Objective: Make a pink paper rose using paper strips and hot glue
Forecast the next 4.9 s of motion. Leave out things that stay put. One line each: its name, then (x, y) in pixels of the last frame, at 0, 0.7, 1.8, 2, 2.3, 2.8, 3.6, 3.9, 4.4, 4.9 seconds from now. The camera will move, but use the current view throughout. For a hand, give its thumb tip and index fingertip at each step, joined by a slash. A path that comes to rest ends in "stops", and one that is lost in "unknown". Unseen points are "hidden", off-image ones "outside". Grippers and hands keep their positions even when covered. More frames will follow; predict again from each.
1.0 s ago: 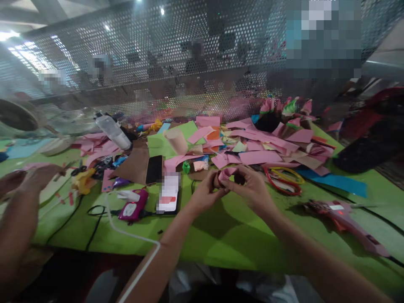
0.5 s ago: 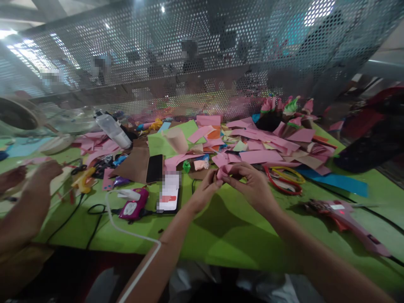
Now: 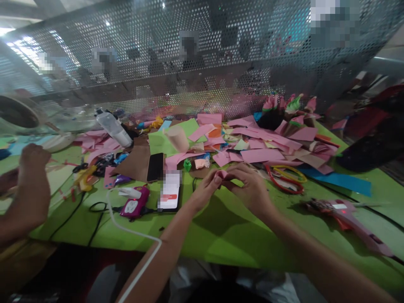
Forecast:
right hand: (221, 179)/(220, 181) (225, 180)/(219, 182) (223, 183)/(219, 186) (223, 185)/(220, 191) (224, 185)/(218, 191) (224, 184)/(227, 191) (228, 175)/(228, 176) (230, 173)/(227, 164) (226, 181)/(221, 187) (226, 179)/(222, 183)

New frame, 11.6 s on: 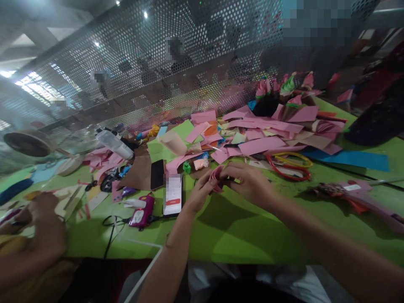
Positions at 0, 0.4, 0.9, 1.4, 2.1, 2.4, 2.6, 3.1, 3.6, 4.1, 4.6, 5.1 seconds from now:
left hand: (218, 179)/(223, 169) (218, 178)/(221, 175) (218, 178)/(223, 172) (216, 178)/(219, 172) (216, 177)/(219, 172) (217, 178)/(219, 171) (215, 179)/(218, 169) (216, 179)/(219, 171) (218, 181)/(218, 172) (223, 184)/(219, 173) (226, 190)/(222, 175) (225, 186)/(222, 175)
right hand: (224, 178)/(220, 184) (226, 179)/(220, 181) (223, 180)/(219, 186) (222, 180)/(217, 186) (223, 179)/(218, 180) (221, 181)/(218, 185) (223, 178)/(218, 184) (223, 179)/(216, 184) (222, 176)/(220, 181) (226, 178)/(220, 173) (229, 179)/(215, 177) (224, 179)/(222, 177)

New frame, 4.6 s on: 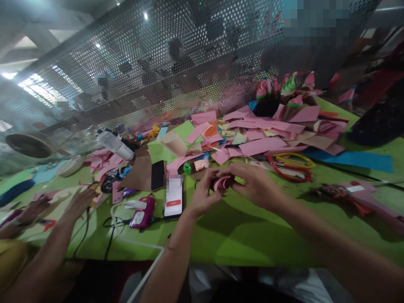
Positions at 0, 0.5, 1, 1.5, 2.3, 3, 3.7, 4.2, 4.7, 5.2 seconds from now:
left hand: (227, 191)/(223, 176) (225, 187)/(223, 176) (220, 182)/(218, 175) (223, 186)/(219, 177) (227, 189)/(221, 181) (224, 188)/(220, 178) (225, 194)/(220, 177) (222, 193)/(219, 172) (220, 189)/(221, 170) (224, 189)/(224, 171)
right hand: (230, 181)/(216, 178) (225, 180)/(223, 178) (228, 178)/(223, 180) (227, 178)/(222, 180) (226, 180)/(220, 181) (224, 185)/(220, 189) (227, 186)/(219, 188) (230, 177)/(223, 176) (269, 164)/(261, 159) (378, 215)/(384, 206)

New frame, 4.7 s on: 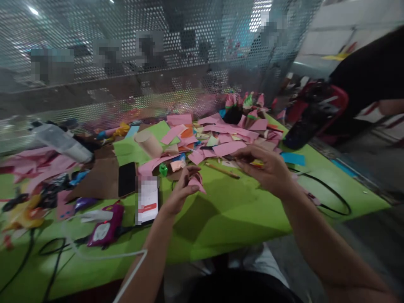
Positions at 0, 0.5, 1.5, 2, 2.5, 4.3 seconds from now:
pink paper rose: (195, 183) (200, 182) (200, 184) stops
pink hot glue gun: (307, 196) (307, 196) (239, 176) (226, 183) (227, 182) hidden
left hand: (199, 187)/(199, 170) (204, 187)/(202, 171) (207, 191)/(206, 175) (211, 190)/(208, 177) stops
right hand: (239, 162)/(233, 158) (302, 196)/(305, 189) (242, 189)/(240, 178) (230, 191)/(223, 179) (233, 188)/(229, 183) unknown

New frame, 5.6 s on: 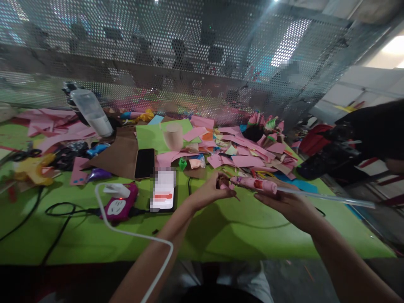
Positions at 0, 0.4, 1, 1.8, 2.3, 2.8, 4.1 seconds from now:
pink hot glue gun: hidden hidden (254, 185) (321, 199) (308, 210) stops
left hand: (236, 194)/(229, 181) (236, 194)/(229, 182) (236, 194)/(229, 183) (231, 186)/(225, 176) (233, 190)/(227, 177) (236, 192)/(226, 175) (235, 195)/(227, 175)

